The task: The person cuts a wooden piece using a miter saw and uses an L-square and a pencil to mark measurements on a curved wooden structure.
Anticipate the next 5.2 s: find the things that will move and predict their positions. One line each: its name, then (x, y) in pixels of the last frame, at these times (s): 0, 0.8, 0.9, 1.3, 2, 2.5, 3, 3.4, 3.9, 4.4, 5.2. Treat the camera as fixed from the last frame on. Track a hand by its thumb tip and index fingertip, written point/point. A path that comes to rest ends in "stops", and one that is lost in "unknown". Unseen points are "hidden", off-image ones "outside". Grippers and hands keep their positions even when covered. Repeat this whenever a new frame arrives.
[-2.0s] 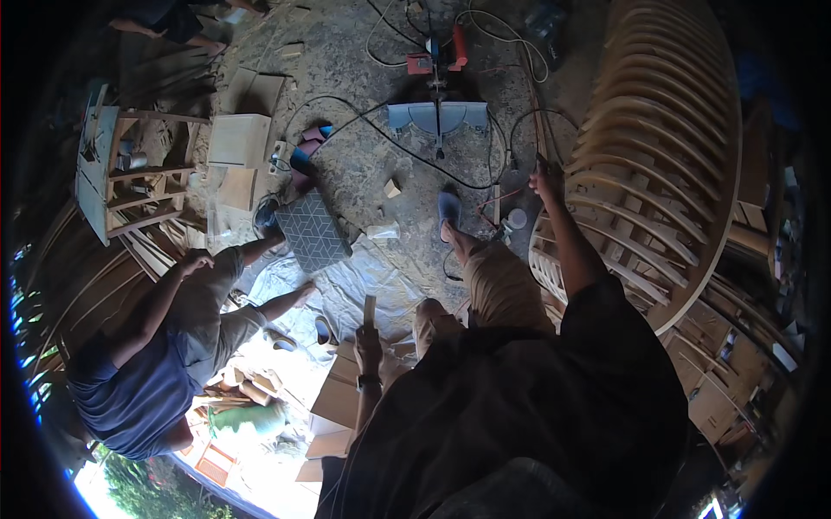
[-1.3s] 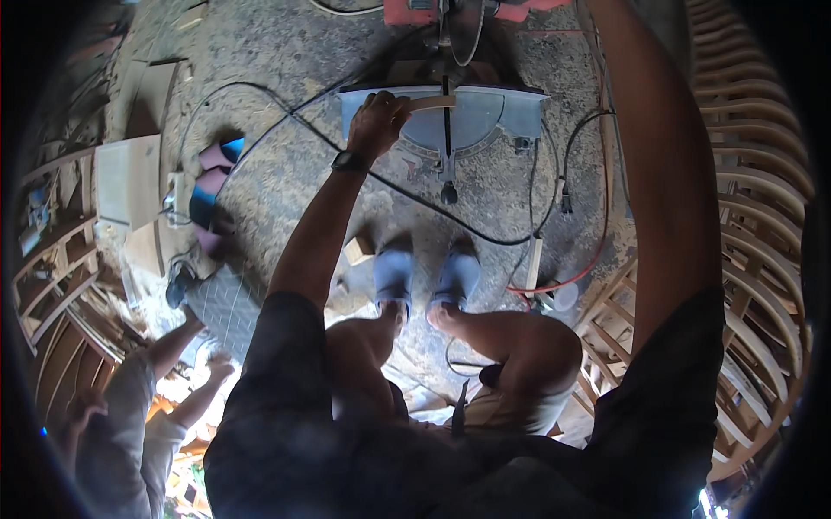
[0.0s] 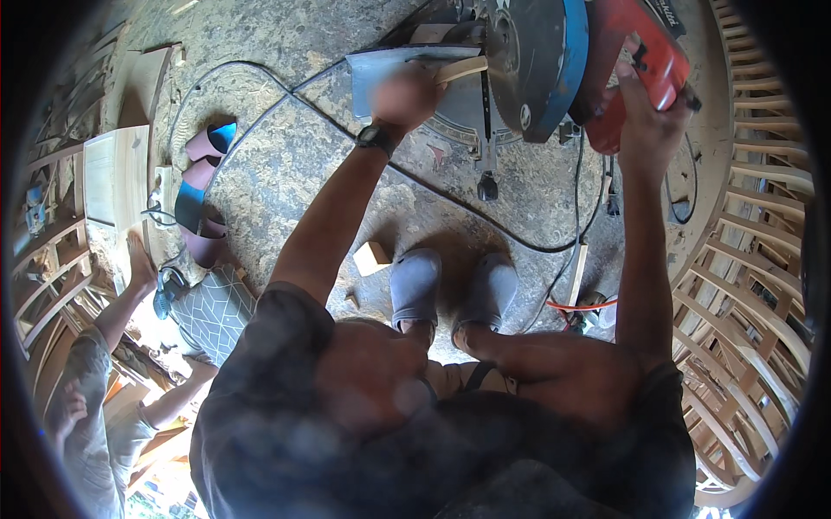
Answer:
miter saw with red handle: (558, 67) (548, 71) (549, 69) (549, 65) (551, 72) (549, 72) (551, 72) (551, 70) (548, 72) (548, 78) (544, 82)
black pen: (689, 96) (681, 135) (682, 132) (689, 128) (691, 126) (692, 128) (693, 126) (696, 128) (689, 137) (684, 146) (669, 165)
right hand: (620, 63)/(636, 48) (628, 85)/(627, 63) (626, 83)/(626, 62) (628, 87)/(621, 62) (627, 92)/(615, 80) (629, 90)/(616, 86) (632, 83)/(618, 78) (635, 83)/(623, 74) (627, 91)/(625, 73) (624, 99)/(625, 79) (615, 118)/(620, 96)

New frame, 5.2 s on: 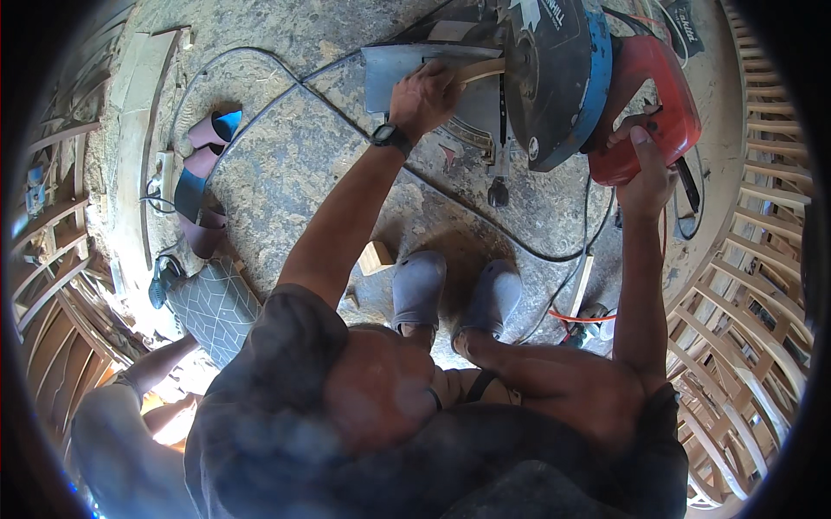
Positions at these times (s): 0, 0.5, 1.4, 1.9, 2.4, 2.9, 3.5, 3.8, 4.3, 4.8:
short curved wooden strip: (474, 71) (475, 72) (468, 71) (406, 140) (359, 255) (234, 442) outside hidden hidden outside
miter saw with red handle: (573, 88) (568, 92) (587, 54) outside outside outside stops
black pen: (687, 183) (674, 192) (725, 92) hidden hidden hidden hidden outside outside outside
left hand: (460, 86)/(457, 75) (458, 87)/(455, 76) (456, 86)/(453, 72) (398, 160)/(393, 148) (358, 261)/(356, 255) (229, 468)/(237, 438) outside/(388, 506) unknown
right hand: (637, 130)/(643, 108) (625, 139)/(634, 117) (658, 52)/(647, 48) unknown

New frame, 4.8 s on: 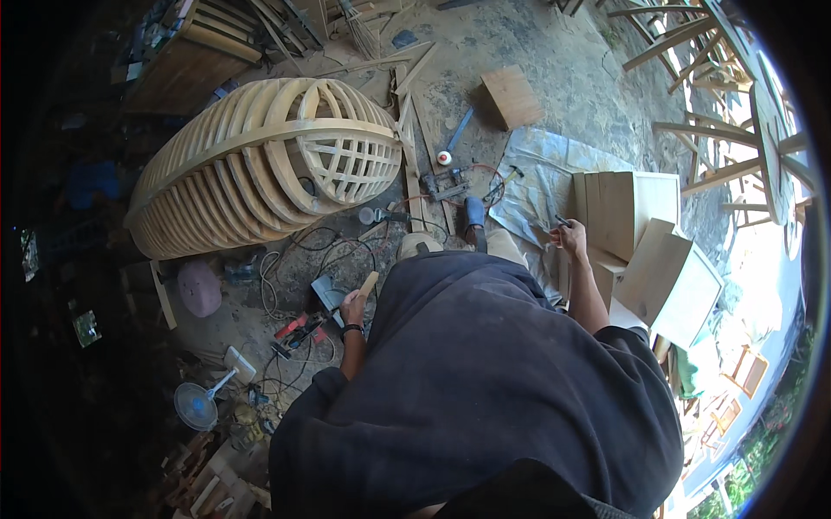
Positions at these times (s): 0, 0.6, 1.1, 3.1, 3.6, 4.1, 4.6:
short curved wooden strip: (366, 288) (337, 160) (398, 72) (317, 105) (298, 117) (301, 113) (299, 109)
black pen: (562, 222) (578, 225) (579, 81) hidden (290, 112) (296, 110) (308, 104)
left hand: (362, 292)/(357, 290) (327, 161)/(325, 164) (382, 62)/(376, 70) (353, 126)/(341, 140) (345, 128)/(338, 138) (326, 108)/(317, 120) (323, 108)/(317, 119)
right hand: (558, 219)/(556, 225) (576, 228)/(574, 235) (573, 77)/(571, 87) (307, 99)/(307, 103) (297, 114)/(288, 116) (305, 112)/(292, 113) (312, 106)/(302, 106)

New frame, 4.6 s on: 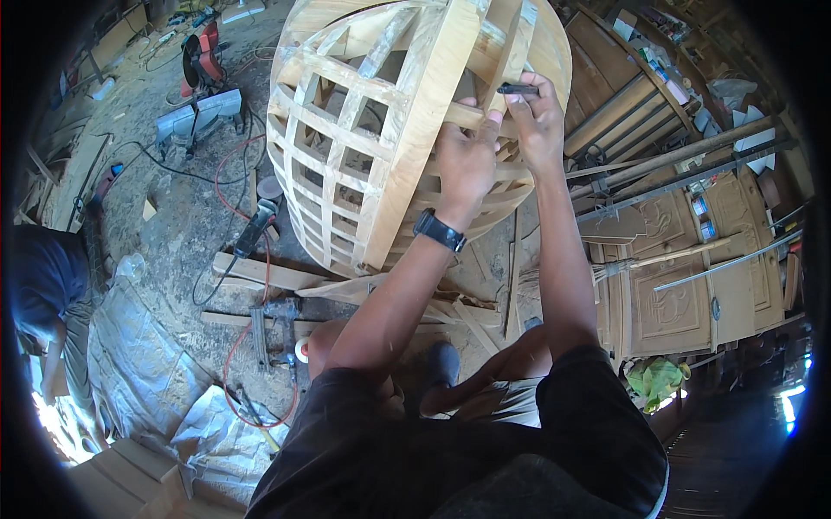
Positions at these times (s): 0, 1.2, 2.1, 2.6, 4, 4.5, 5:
short curved wooden strip: (513, 62) (507, 56) (502, 55) (503, 59) (496, 63) (498, 57) (492, 50)
black pen: (518, 90) (517, 95) (502, 89) (506, 89) (500, 87) (500, 87) (485, 88)
left hand: (498, 112)/(474, 102) (496, 115)/(496, 107) (492, 106)/(492, 103) (502, 116)/(494, 98) (484, 145)/(468, 120) (480, 114)/(470, 96) (522, 65)/(506, 27)
right hand: (510, 93)/(516, 76) (509, 94)/(512, 75) (498, 89)/(502, 71) (500, 91)/(503, 72) (494, 89)/(498, 72) (493, 92)/(497, 74) (485, 96)/(488, 77)

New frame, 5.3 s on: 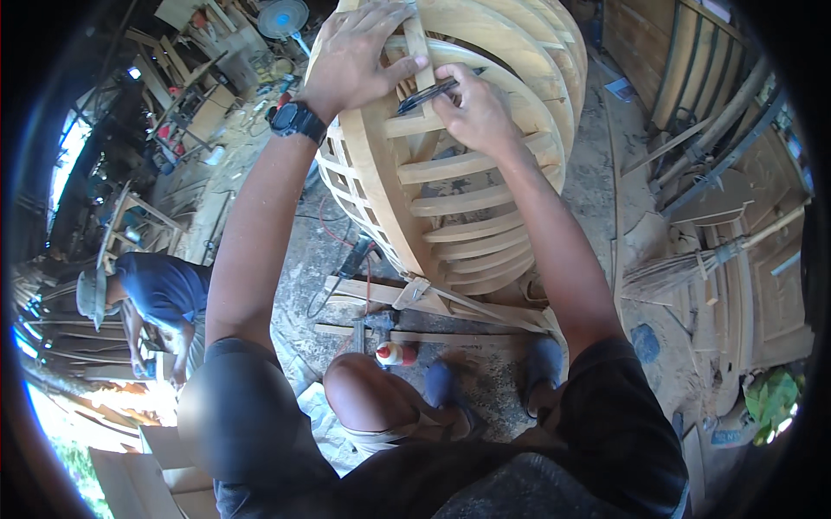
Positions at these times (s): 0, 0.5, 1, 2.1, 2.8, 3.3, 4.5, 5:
short curved wooden strip: (419, 54) (414, 53) (418, 74) (436, 64) (427, 54) (445, 56) (422, 73) (423, 69)
black pen: (435, 92) (423, 93) (527, 91) (492, 107) (496, 107) (500, 104) (462, 121) (469, 111)
left hand: (421, 59)/(415, 5) (415, 77)/(413, 11) (412, 76)/(410, 12) (418, 31)/(420, 7) outside (418, 45)/(425, 6) (415, 86)/(408, 8) (418, 84)/(408, 6)
right hand: (436, 95)/(439, 75) (428, 95)/(432, 81) (494, 62)/(501, 68) (450, 102)/(472, 102) (454, 102)/(479, 101) (462, 104)/(484, 103) (438, 112)/(451, 104) (434, 101)/(454, 99)

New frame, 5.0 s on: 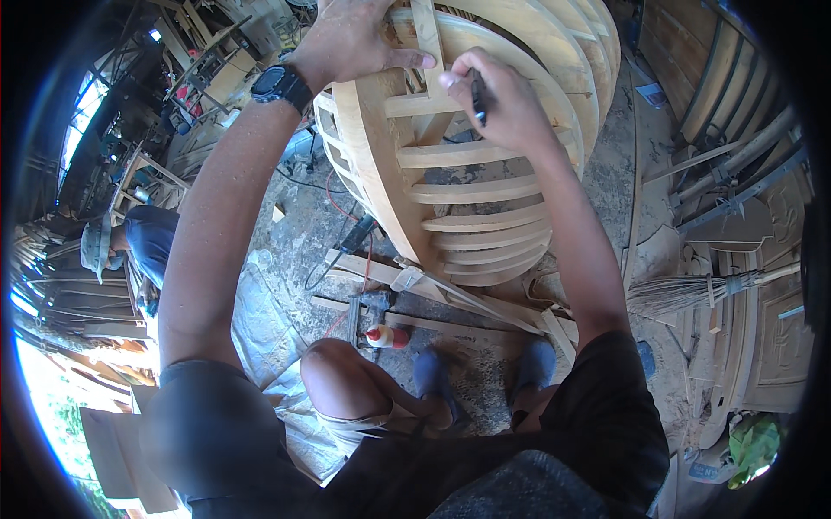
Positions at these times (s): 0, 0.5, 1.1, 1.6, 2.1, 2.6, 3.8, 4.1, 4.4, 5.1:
black pen: (478, 96) (490, 95) (485, 106) (496, 98) (490, 96) (489, 100) (473, 103) (471, 105) (481, 105) (489, 104)
left hand: (424, 62)/outside (422, 61)/outside (431, 57)/outside (418, 15)/outside (417, 40)/outside (424, 48)/outside (425, 53)/outside (419, 60)/outside (425, 60)/outside (423, 50)/outside

